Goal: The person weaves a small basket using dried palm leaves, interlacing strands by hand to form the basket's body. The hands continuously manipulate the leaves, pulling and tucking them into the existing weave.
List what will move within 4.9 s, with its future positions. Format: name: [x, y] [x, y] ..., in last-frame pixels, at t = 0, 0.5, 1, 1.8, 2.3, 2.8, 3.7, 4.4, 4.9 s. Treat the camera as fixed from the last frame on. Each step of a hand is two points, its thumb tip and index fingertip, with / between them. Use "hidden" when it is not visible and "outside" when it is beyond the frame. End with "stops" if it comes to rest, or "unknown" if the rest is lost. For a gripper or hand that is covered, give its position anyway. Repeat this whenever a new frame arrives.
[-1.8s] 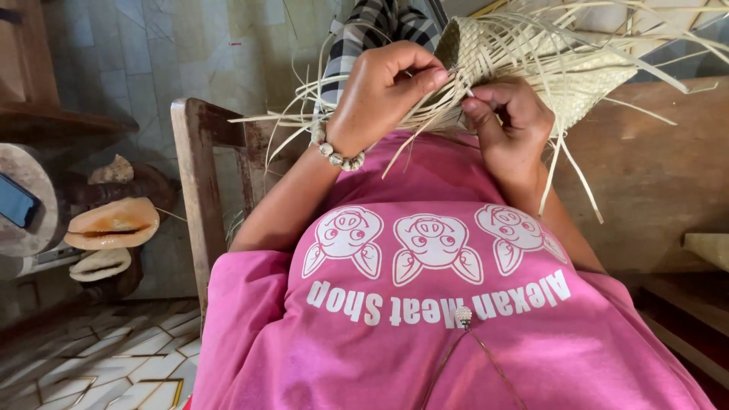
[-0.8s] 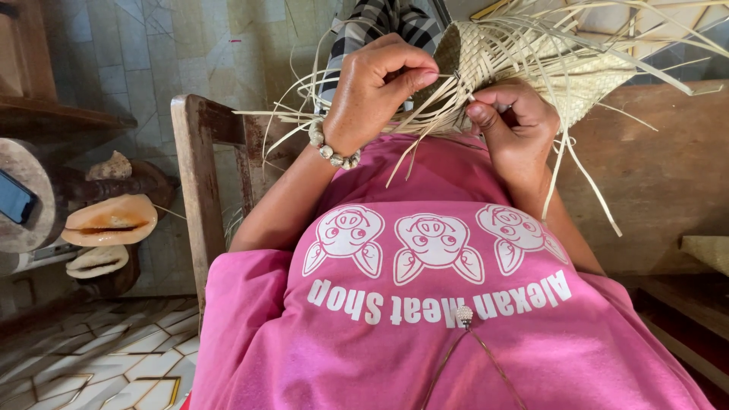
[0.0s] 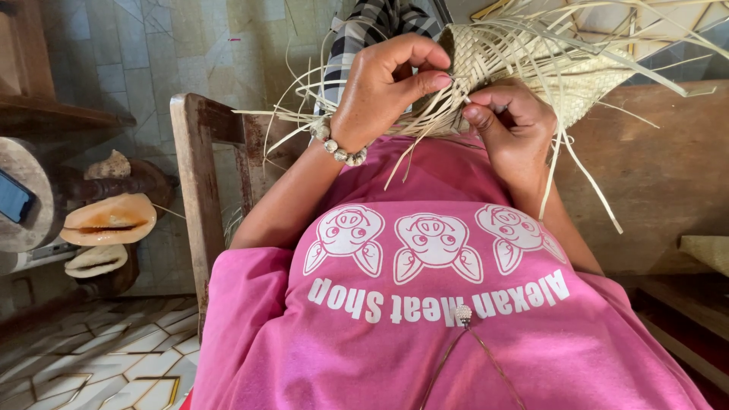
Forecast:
woven palm-leaf basket: [529, 71] [528, 68] [525, 65] [526, 65] [533, 69] [520, 69] [525, 71] [503, 62] [479, 2]
thin metal weaving tool: hidden hidden hidden [487, 116] [499, 108] [472, 123] [472, 125] [617, 213] [577, 214]
left hand: [452, 77]/[445, 68] [431, 34]/[422, 57] [447, 46]/[423, 62] [452, 53]/[427, 75] [366, 31]/[381, 13] [394, 33]/[406, 30] [461, 42]/[429, 62] [416, 28]/[395, 46] outside/[377, 4]
right hand: [465, 105]/[473, 104] [461, 105]/[459, 92] [481, 112]/[462, 84] [455, 112]/[465, 89] [496, 104]/[486, 95] [476, 113]/[460, 115] [478, 118]/[458, 108] [529, 171]/[523, 166] [599, 142]/[603, 141]

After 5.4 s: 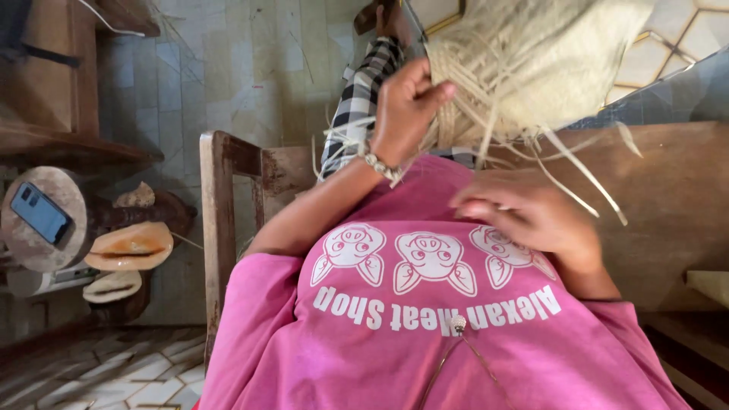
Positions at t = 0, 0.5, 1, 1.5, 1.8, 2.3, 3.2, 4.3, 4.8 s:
woven palm-leaf basket: [526, 66] [509, 66] [502, 72] [510, 89] [507, 94] [499, 96] [496, 101] [492, 92] [490, 100]
thin metal weaving tool: [547, 207] [513, 158] [465, 89] [474, 110] [551, 181] [456, 112] [529, 181] [539, 187] [529, 170]
left hand: [453, 83]/[441, 91] [449, 107]/[417, 54] [443, 99]/[439, 95] [452, 115]/[444, 102] [447, 112]/[436, 117] [439, 112]/[433, 91] [443, 106]/[419, 117] [441, 102]/[428, 125] [436, 106]/[412, 127]
right hand: [469, 217]/[453, 206] [474, 180]/[457, 141] [476, 106]/[474, 87] [484, 117]/[478, 100] [485, 130]/[468, 116] [489, 136]/[464, 115] [471, 128]/[454, 118] [473, 131]/[452, 117] [474, 132]/[450, 123]

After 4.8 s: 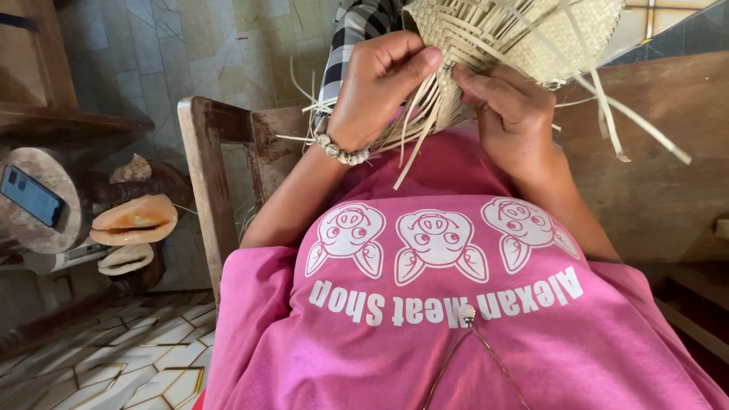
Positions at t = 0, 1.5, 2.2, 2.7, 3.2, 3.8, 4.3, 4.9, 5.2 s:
woven palm-leaf basket: [510, 40] [498, 34] [507, 39] [514, 46] [516, 50] [535, 41] [550, 37] [544, 40] [541, 42]
thin metal weaving tool: [556, 128] [565, 147] hidden hidden hidden hidden hidden hidden hidden
left hand: [441, 53]/[412, 82] [418, 82]/[399, 89] [437, 61]/[408, 85] [441, 71]/[406, 95] [441, 80]/[403, 106] [440, 69]/[452, 81] [432, 90]/[434, 91] [446, 66]/[457, 60] [424, 55]/[457, 69]
right hand: [488, 82]/[459, 74] [475, 92]/[449, 76] [456, 91]/[453, 79] [470, 96]/[459, 93] [467, 104]/[461, 102] [478, 87]/[486, 75] [486, 61]/[491, 54] [466, 87]/[485, 68] [466, 87]/[483, 68]

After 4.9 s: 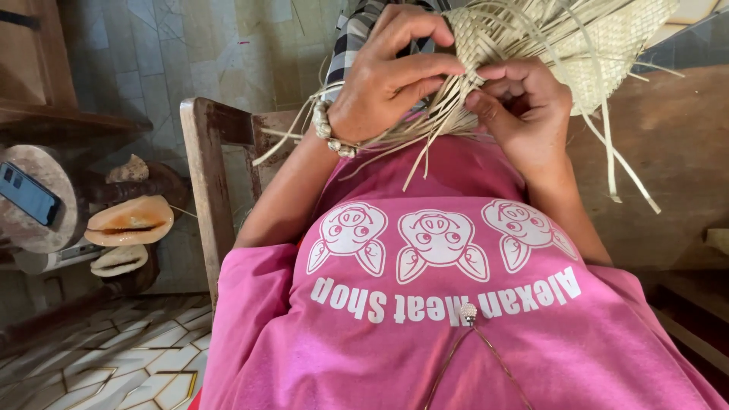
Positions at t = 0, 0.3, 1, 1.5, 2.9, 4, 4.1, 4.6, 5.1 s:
woven palm-leaf basket: [544, 51] [541, 53] [532, 52] [532, 54] [532, 54] [526, 55] [526, 54] [508, 50] [504, 49]
thin metal weaving tool: hidden hidden hidden hidden hidden hidden hidden [561, 156] [570, 167]
left hand: [450, 73]/[461, 67] [430, 61]/[461, 76] [437, 86]/[434, 91] [433, 83]/[432, 87] [438, 82]/[437, 87] [455, 63]/[405, 76] [457, 69]/[403, 78] [442, 70]/[392, 90] [439, 58]/[385, 88]
right hand: [468, 95]/[486, 77] [468, 94]/[484, 77] [463, 95]/[474, 85] [470, 91]/[482, 81] [468, 98]/[484, 91] [462, 103]/[461, 98] [462, 103]/[460, 98] [458, 105]/[441, 103] [486, 113]/[447, 95]

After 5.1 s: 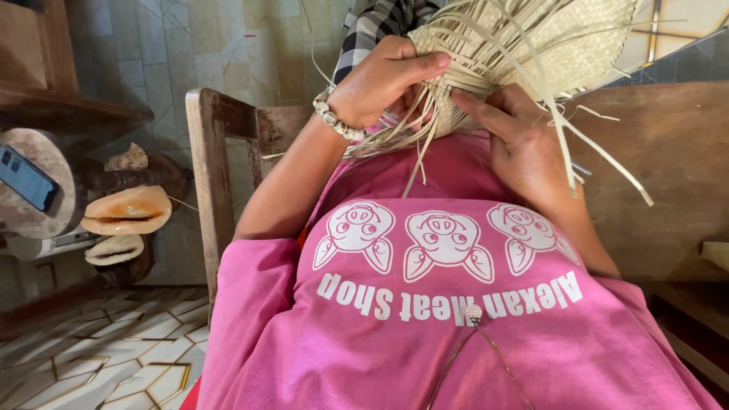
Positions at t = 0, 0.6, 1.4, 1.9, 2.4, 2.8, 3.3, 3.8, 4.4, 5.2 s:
woven palm-leaf basket: [518, 51] [520, 50] [531, 32] [518, 27] [516, 31] [518, 26] [530, 12] [546, 29] [543, 43] [530, 51]
thin metal weaving tool: [579, 172] [657, 207] [594, 142] [542, 101] [501, 69] [511, 75] [512, 77] [490, 50] [579, 159] [582, 168]
left hand: [453, 58]/[397, 86] [465, 93]/[441, 99] [462, 59]/[424, 72] [435, 125]/[426, 28] [391, 20]/[382, 72] outside/[419, 17] [461, 63]/[470, 37] [475, 76]/[443, 72] [460, 60]/[450, 64] [459, 70]/[436, 84]
right hand: [496, 115]/[459, 95] [556, 139]/[528, 105] [500, 103]/[460, 86] [542, 81]/[528, 54] [527, 101]/[504, 69] [529, 101]/[515, 77] [523, 96]/[519, 79] [506, 71]/[502, 50] [503, 91]/[487, 73] [498, 106]/[474, 73]

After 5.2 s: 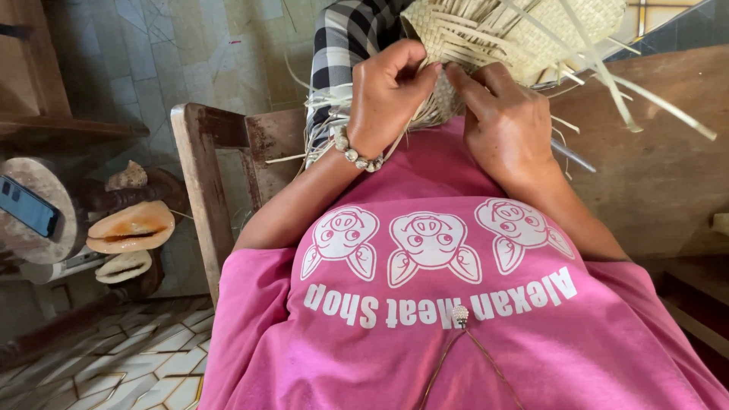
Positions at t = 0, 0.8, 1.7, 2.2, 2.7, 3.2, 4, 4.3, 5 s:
woven palm-leaf basket: [507, 40] [490, 46] [484, 47] [487, 44] [483, 52] [482, 47] [486, 53] [491, 50] [494, 49]
thin metal weaving tool: [572, 156] hidden [551, 142] [562, 129] [554, 142] [560, 130] [547, 141] [560, 129] hidden
left hand: [436, 66]/[413, 82] [428, 55]/[402, 88] [429, 57]/[398, 91] [428, 78]/[404, 97] [424, 77]/[416, 97] [423, 59]/[378, 97] [419, 60]/[379, 92] [423, 91]/[392, 104] [431, 74]/[378, 94]
right hand: [480, 99]/[453, 67] [458, 90]/[453, 81] [466, 88]/[446, 77] [477, 89]/[444, 90] [466, 94]/[454, 92] [475, 103]/[456, 100] [455, 99]/[447, 98] [454, 98]/[445, 99] [449, 102]/[448, 108]

